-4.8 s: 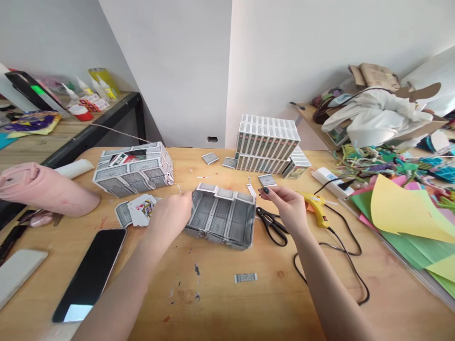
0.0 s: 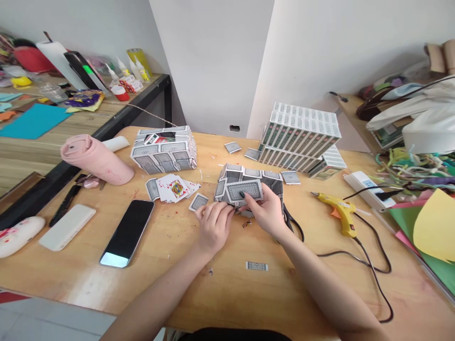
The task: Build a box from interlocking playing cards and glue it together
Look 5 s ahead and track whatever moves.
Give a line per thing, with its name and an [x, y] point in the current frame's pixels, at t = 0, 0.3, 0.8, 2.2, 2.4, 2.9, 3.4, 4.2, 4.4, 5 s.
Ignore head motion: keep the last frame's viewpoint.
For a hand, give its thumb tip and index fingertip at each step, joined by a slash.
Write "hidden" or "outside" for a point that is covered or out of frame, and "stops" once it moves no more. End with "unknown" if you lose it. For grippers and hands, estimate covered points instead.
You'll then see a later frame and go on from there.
playing card with gray patterned back: [244, 191] [245, 190] [246, 190] [243, 192] [244, 191] [233, 202] [228, 201] stops
left hand: [231, 213]/[234, 210] [232, 212]/[235, 209] [229, 213]/[231, 210] [229, 211]/[230, 204] [228, 209]/[230, 204] [226, 209]/[221, 201] stops
right hand: [244, 195]/[246, 190] [246, 193]/[247, 187] [247, 193]/[247, 185] [244, 194]/[245, 189] [244, 194]/[245, 189] [244, 203]/[238, 204] [244, 203]/[237, 207] [244, 204]/[233, 204] [243, 202]/[232, 200] [238, 198]/[236, 202]

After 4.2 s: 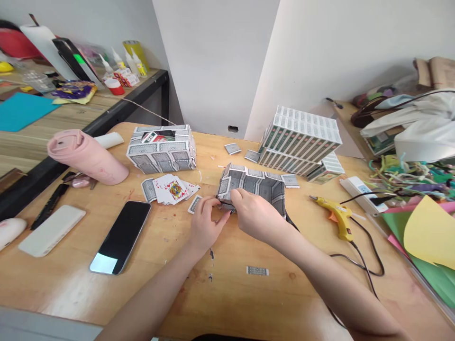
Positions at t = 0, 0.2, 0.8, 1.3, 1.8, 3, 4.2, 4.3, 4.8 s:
left hand: [226, 212]/[221, 204] [226, 212]/[220, 205] [229, 214]/[219, 204] [234, 211]/[213, 187] stops
right hand: [247, 208]/[236, 207] [246, 206]/[234, 204] [240, 201]/[238, 205] [242, 203]/[243, 207] [240, 206]/[240, 209] [237, 203]/[238, 208] [232, 202]/[235, 209] stops

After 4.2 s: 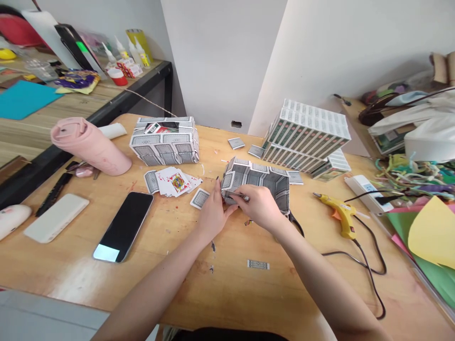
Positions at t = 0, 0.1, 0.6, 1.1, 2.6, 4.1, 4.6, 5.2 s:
right hand: [235, 195]/[237, 203] [235, 196]/[237, 203] [235, 196]/[239, 204] [236, 193]/[238, 199] [240, 195]/[238, 199] [239, 192]/[241, 197] [235, 194]/[241, 201] [226, 189]/[242, 201]

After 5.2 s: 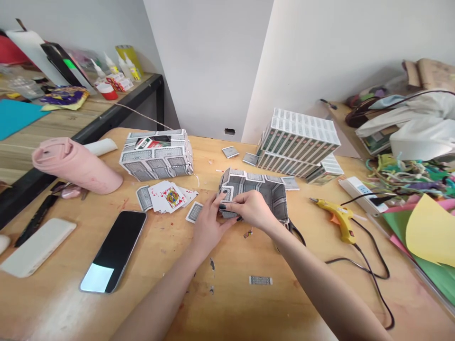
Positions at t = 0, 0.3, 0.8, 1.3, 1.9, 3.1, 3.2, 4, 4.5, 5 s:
left hand: [234, 217]/[224, 194] [234, 218]/[224, 196] [228, 215]/[221, 194] [223, 200]/[223, 178] [223, 194]/[234, 182] [222, 195]/[233, 186] [222, 195]/[233, 186] [223, 195]/[234, 185] [228, 198]/[228, 193] [232, 207]/[239, 192]
right hand: [223, 203]/[240, 214] [230, 207]/[240, 215] [232, 205]/[235, 206] [230, 203]/[229, 202] [238, 202]/[233, 199] [269, 193]/[248, 183] [269, 193]/[248, 184] [232, 201]/[235, 205] [236, 209]/[240, 213] [235, 202]/[239, 207]

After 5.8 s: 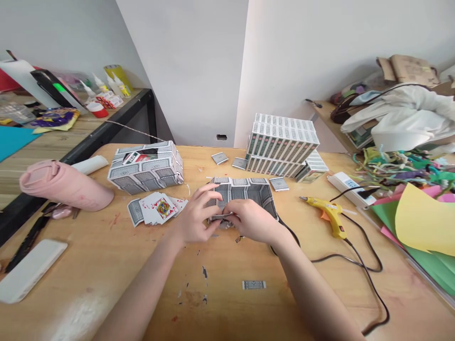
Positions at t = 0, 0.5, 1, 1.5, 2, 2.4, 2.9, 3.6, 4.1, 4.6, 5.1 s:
playing card with gray patterned back: [222, 218] [226, 224] [224, 227] [225, 230] [224, 225] [224, 224] [223, 222] [224, 224] [224, 225] [222, 221] [222, 220]
left hand: [219, 219]/[222, 218] [216, 221]/[222, 230] [217, 230]/[221, 234] [218, 233]/[220, 236] [210, 230]/[218, 223] [217, 232]/[219, 209] [215, 229]/[216, 214] [213, 233]/[222, 220] [215, 228]/[219, 224] [215, 223]/[216, 198] [214, 223]/[216, 199]
right hand: [232, 216]/[226, 223] [234, 221]/[227, 228] [239, 229]/[225, 230] [239, 232]/[227, 233] [232, 224]/[230, 222] [224, 223]/[232, 230] [226, 218]/[238, 224] [218, 215]/[234, 219] [218, 217]/[221, 217] [221, 216]/[219, 216] [229, 212]/[240, 223]

